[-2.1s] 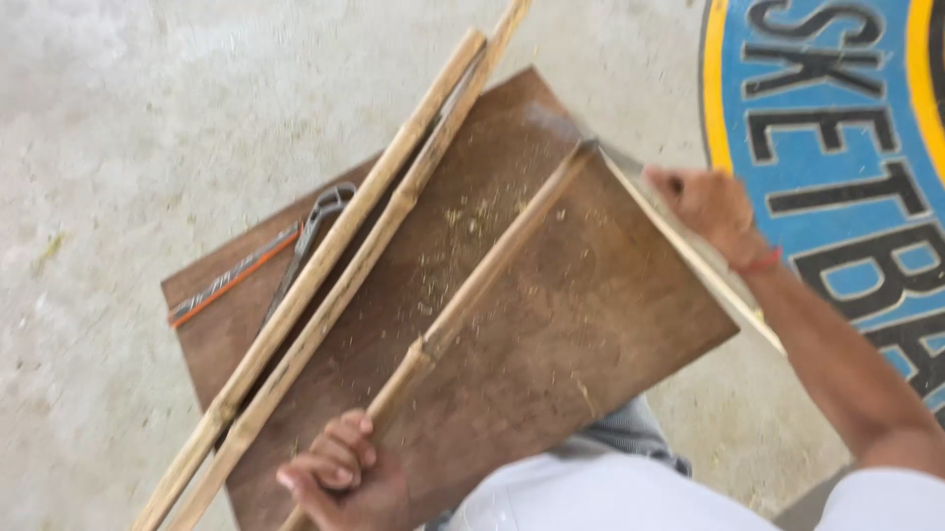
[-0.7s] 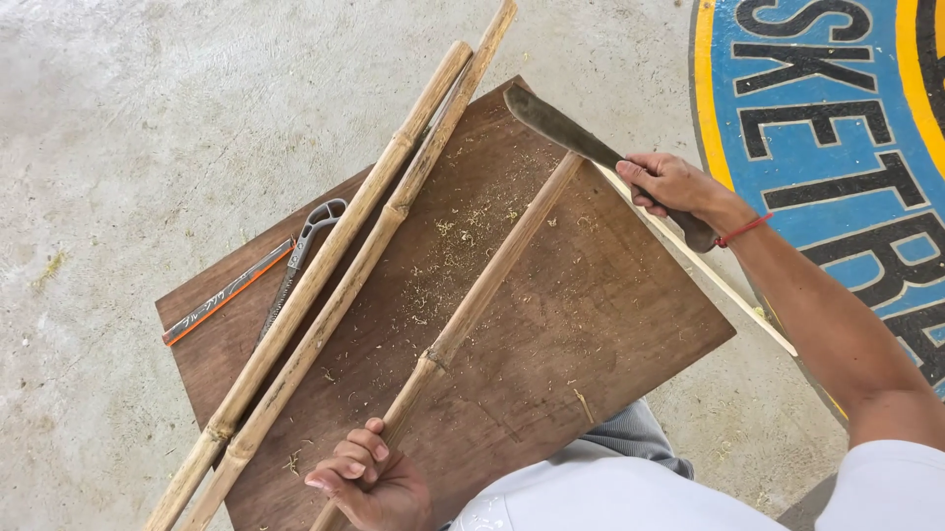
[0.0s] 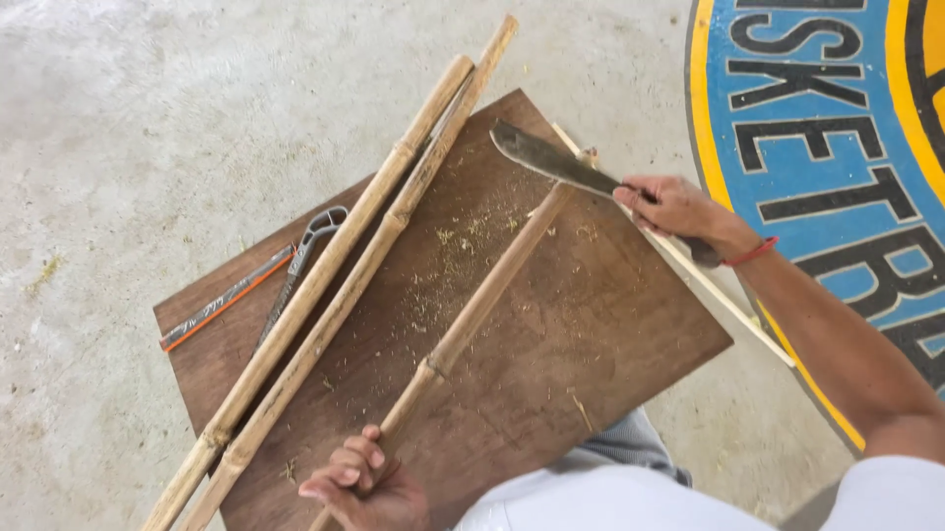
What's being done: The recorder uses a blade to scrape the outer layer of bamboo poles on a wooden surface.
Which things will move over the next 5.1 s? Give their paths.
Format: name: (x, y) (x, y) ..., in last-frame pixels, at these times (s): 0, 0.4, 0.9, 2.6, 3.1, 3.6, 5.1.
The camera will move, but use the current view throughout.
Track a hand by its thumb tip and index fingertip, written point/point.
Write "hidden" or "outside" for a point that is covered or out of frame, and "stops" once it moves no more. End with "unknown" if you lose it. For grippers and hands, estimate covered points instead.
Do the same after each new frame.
machete: (598, 181) (591, 201) (613, 159) (636, 156) (607, 167) (628, 150) (612, 172)
bamboo pole: (450, 345) (451, 348) (447, 349) hidden (457, 354) (468, 348) (465, 360)
right hand: (623, 184)/(621, 189) (613, 204)/(627, 204) (626, 184)/(634, 194) (637, 175)/(656, 192) (626, 194)/(643, 204) (642, 175)/(673, 189) (624, 190)/(644, 203)

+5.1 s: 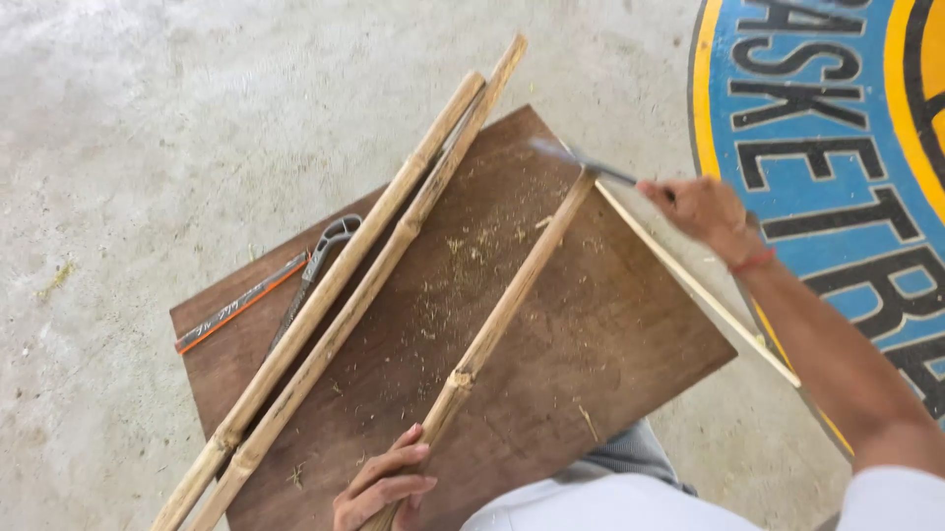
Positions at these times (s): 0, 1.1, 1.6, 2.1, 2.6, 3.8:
machete: (623, 178) (605, 213) (620, 211) (618, 207) (663, 171) (619, 154)
bamboo pole: (474, 357) (485, 347) (464, 344) (463, 347) (449, 350) (464, 338)
left hand: (428, 474)/(430, 477) (427, 494)/(424, 484) (353, 462)/(352, 445) (351, 479)/(353, 462) (334, 496)/(338, 481) (376, 474)/(380, 467)
right hand: (635, 195)/(654, 210) (623, 225)/(642, 230) (634, 229)/(665, 215) (639, 225)/(667, 222) (652, 192)/(689, 185) (638, 173)/(658, 185)

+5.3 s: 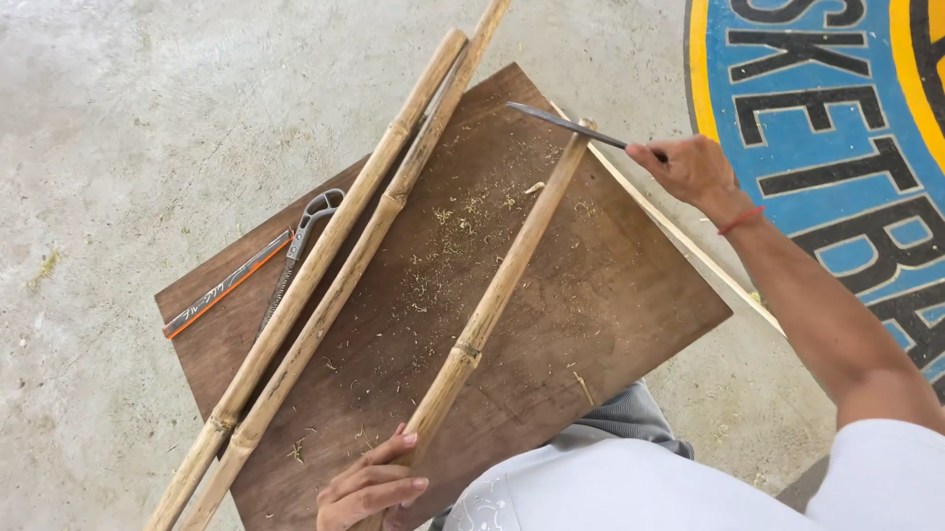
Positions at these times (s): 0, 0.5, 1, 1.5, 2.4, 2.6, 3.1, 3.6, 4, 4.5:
machete: (610, 142) (586, 169) (594, 187) (589, 184) (615, 157) (594, 185) (594, 162) (610, 145) (620, 138) (598, 149)
bamboo pole: (477, 330) (469, 337) (483, 342) (482, 337) (464, 349) (457, 342) (450, 339) (441, 328) (435, 326) (434, 332)
left hand: (409, 508)/(413, 491) (401, 489)/(403, 483) (425, 510)/(431, 504) (416, 497)/(421, 490) (383, 498)/(388, 497) (373, 509)/(383, 505) (372, 484)/(370, 479) (337, 471)/(345, 458) (331, 445)/(336, 435) (333, 442)/(339, 430)
right hand: (621, 171)/(647, 186) (609, 179)/(632, 185) (615, 193)/(627, 195) (608, 187)/(623, 192) (630, 171)/(649, 182) (618, 183)/(634, 188) (613, 177)/(632, 186) (628, 158)/(643, 184) (627, 133)/(637, 169) (607, 153)/(609, 162)

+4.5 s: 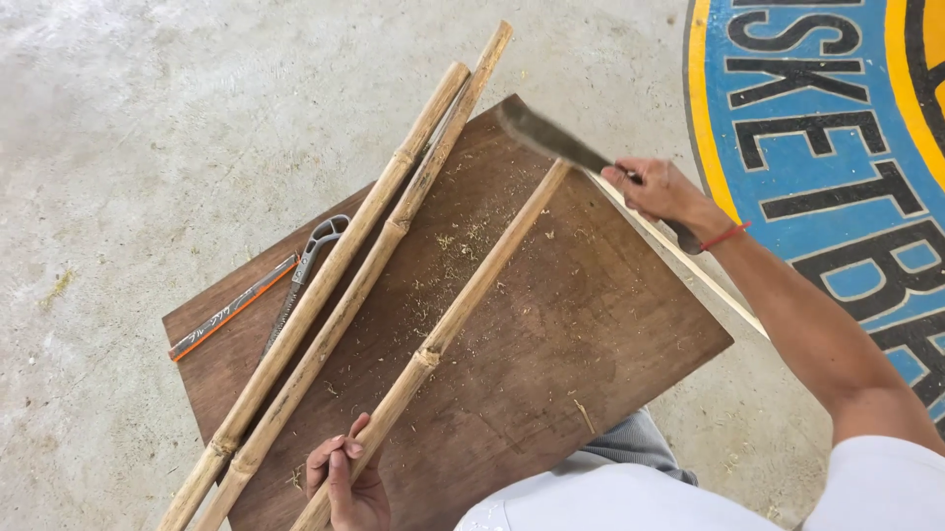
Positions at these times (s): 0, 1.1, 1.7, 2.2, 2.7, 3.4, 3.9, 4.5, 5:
machete: (596, 164) (614, 145) (604, 152) (613, 144) (602, 162) (604, 142) (594, 172) (601, 164) (590, 178)
bamboo pole: (436, 344) (440, 346) (442, 349) (446, 342) (441, 354) (464, 344) stops
left hand: (334, 454)/(340, 442) (324, 463)/(332, 447) (335, 460)/(342, 446) (326, 467)/(332, 448) (319, 467)/(331, 442) (339, 525)/(380, 527) (336, 513)/(378, 521) (345, 511)/(382, 524) (361, 512)/(383, 523)
right hand: (606, 167)/(607, 176) (617, 158)/(621, 167) (609, 160)/(608, 173) (613, 159)/(614, 175) (610, 160)/(613, 176) (609, 156)/(614, 180) (602, 186)/(612, 182) (609, 187)/(628, 198) (601, 189)/(626, 193)

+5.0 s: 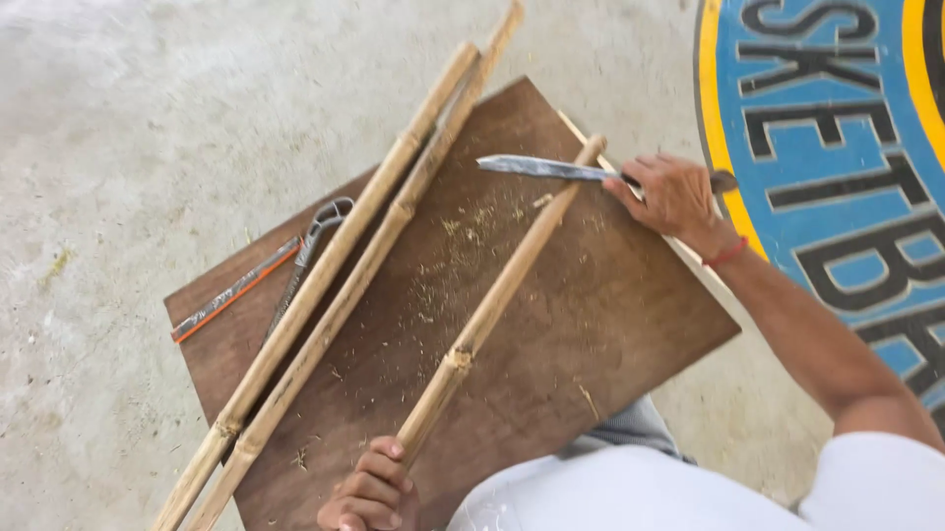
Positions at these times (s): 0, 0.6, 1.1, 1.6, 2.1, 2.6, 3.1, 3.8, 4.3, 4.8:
machete: (600, 174) (613, 167) (612, 162) (609, 169) (625, 159) (627, 149) (603, 172) (603, 162) (612, 166) (599, 173)
left hand: (366, 506)/(387, 518) (360, 484)/(386, 491) (311, 501)/(366, 511) (319, 501)/(376, 504) (336, 510)/(367, 509) (319, 512)/(373, 497) (325, 498)/(371, 483) (346, 499)/(359, 468) (323, 510)/(351, 457) (331, 484)/(354, 462)
right hand: (610, 185)/(635, 190) (617, 177)/(633, 185) (612, 181)/(633, 193) (612, 183)/(623, 190) (631, 163)/(653, 180) (629, 179)/(652, 199) (618, 185)/(631, 196) (611, 182)/(634, 192) (620, 176)/(637, 194) (612, 184)/(631, 193)

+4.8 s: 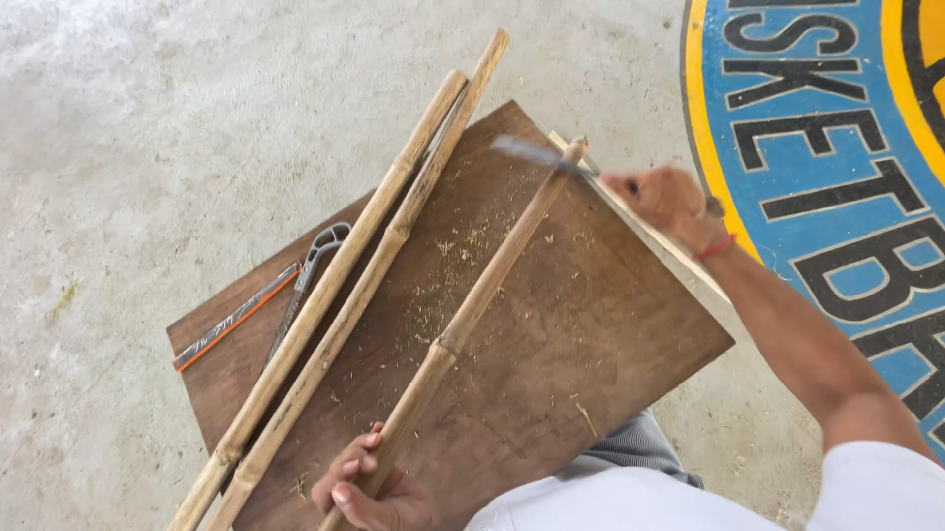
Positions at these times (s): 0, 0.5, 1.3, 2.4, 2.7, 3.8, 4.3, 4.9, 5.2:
machete: (594, 174) (585, 180) (570, 202) (587, 206) (587, 185) (614, 133) (679, 139) (612, 156) (600, 156)
bamboo pole: (452, 336) (453, 334) (458, 337) (462, 333) (465, 327) (481, 332) (470, 344) (471, 344) (471, 334)
left hand: (332, 488)/(355, 466) (330, 494)/(386, 481) (346, 494)/(391, 500) (331, 473)/(374, 488) (336, 474)/(385, 489) (403, 467)/(433, 473) (347, 491)/(389, 496) (367, 501)/(407, 507) (365, 491)/(402, 501)
right hand: (607, 184)/(627, 193) (596, 190)/(610, 191) (590, 196)/(619, 207) (591, 217)/(630, 220) (598, 193)/(620, 196) (613, 151)/(637, 169) (678, 143)/(716, 174) (625, 170)/(660, 194) (615, 168)/(642, 182)

